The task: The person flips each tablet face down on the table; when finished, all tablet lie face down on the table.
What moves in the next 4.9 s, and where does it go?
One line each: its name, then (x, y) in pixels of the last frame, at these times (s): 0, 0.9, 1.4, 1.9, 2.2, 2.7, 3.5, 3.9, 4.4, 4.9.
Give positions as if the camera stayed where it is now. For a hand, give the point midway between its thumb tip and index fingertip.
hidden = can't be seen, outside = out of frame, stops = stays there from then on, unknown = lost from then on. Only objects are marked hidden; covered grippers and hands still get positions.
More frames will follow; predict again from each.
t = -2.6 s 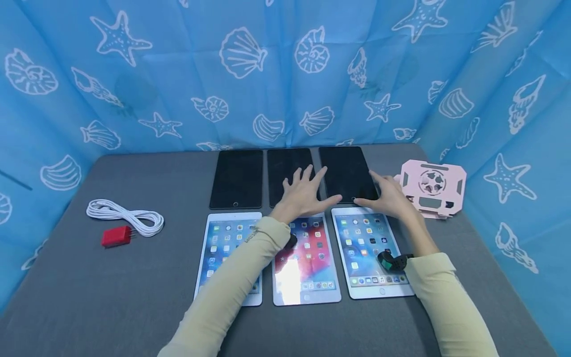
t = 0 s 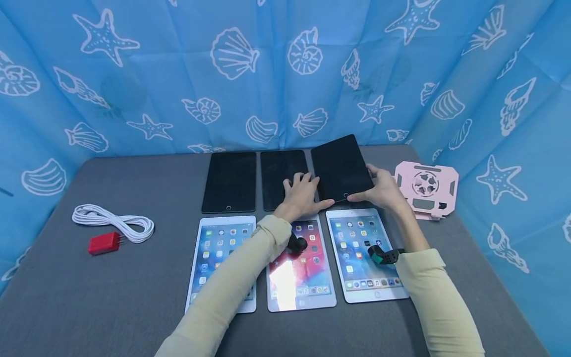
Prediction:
dark gray tablet: (342, 170) (336, 161) (333, 162) (330, 163) (327, 162) (323, 163) (319, 165) (317, 168) (324, 173) (334, 175)
left hand: (332, 189) (341, 181) (341, 155) (338, 157) (334, 157) (329, 159) (321, 165) (316, 167) (316, 181) (325, 186)
right hand: (362, 180) (350, 170) (344, 171) (341, 178) (337, 187) (336, 189) (334, 191) (334, 193) (345, 194) (357, 193)

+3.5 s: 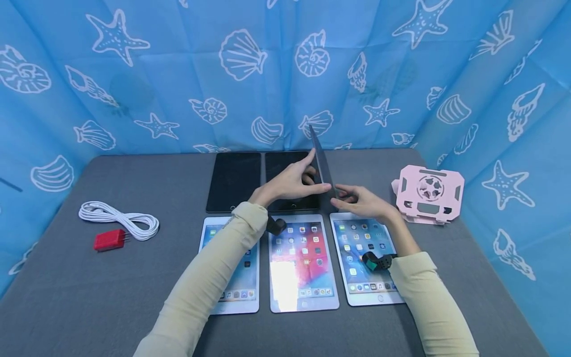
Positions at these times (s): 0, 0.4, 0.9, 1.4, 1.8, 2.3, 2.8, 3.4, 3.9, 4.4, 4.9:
dark gray tablet: (324, 167) (322, 169) (329, 174) (338, 177) (341, 178) stops
left hand: (326, 166) (321, 169) (321, 182) (330, 188) (333, 190) (333, 191) (333, 191) (334, 190) (316, 177) (280, 185) (278, 192)
right hand: (339, 193) (338, 195) (350, 196) (362, 195) (366, 196) (366, 195) (367, 195) (364, 194) (338, 183) (319, 185) (316, 195)

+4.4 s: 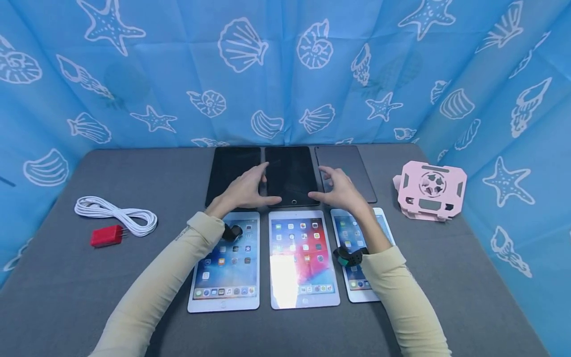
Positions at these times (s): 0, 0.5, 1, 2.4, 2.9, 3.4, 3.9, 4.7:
dark gray tablet: (291, 176) (291, 176) (291, 176) (292, 174) (293, 172) (299, 171) (307, 166) (313, 160)
left hand: (280, 180) (278, 188) (278, 189) (278, 189) (280, 188) (288, 189) (298, 189) (311, 189)
right hand: (320, 181) (316, 190) (316, 191) (315, 188) (315, 186) (321, 183) (328, 175) (328, 170)

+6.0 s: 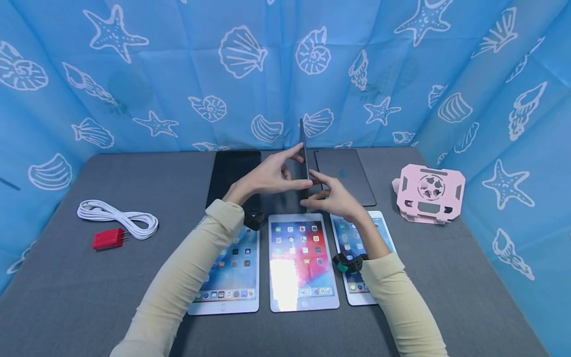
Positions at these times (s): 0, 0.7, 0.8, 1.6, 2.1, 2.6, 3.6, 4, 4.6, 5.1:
dark gray tablet: (305, 162) (296, 165) (295, 165) (289, 171) (289, 176) stops
left hand: (311, 162) (298, 165) (296, 165) (279, 176) (275, 185) (275, 187) stops
right hand: (312, 185) (308, 196) (307, 196) (311, 195) (312, 196) stops

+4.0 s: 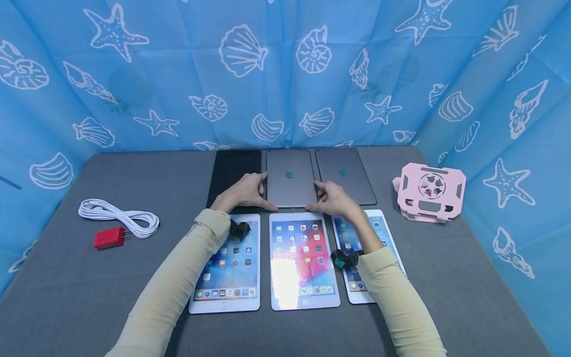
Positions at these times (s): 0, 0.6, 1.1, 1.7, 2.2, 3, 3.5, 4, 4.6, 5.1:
left hand: (277, 189) (278, 189) (278, 189) (270, 189) (234, 184) (223, 189) (223, 192) (223, 192) (224, 191) (229, 190)
right hand: (317, 194) (317, 194) (316, 194) (311, 193) (283, 185) (261, 194) (259, 196) (259, 194) (258, 191) (257, 186)

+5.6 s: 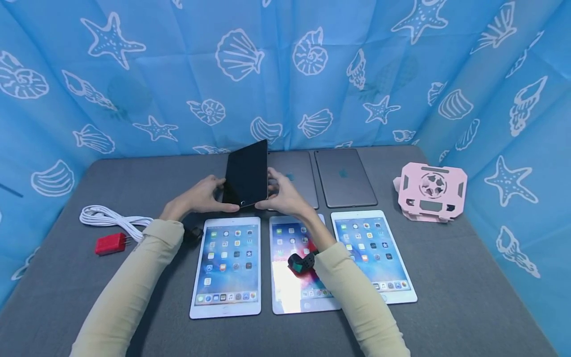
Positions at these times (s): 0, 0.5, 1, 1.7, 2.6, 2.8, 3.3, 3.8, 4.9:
dark gray tablet: (246, 175) (252, 171) (259, 167) (261, 166) (243, 165) (240, 167) (234, 171) (235, 175) (236, 181)
left hand: (236, 193) (246, 193) (258, 194) (262, 189) (240, 164) (235, 166) (225, 172) (219, 180) (220, 193)
right hand: (264, 185) (268, 180) (273, 175) (271, 172) (251, 190) (252, 195) (252, 198) (255, 198) (258, 198)

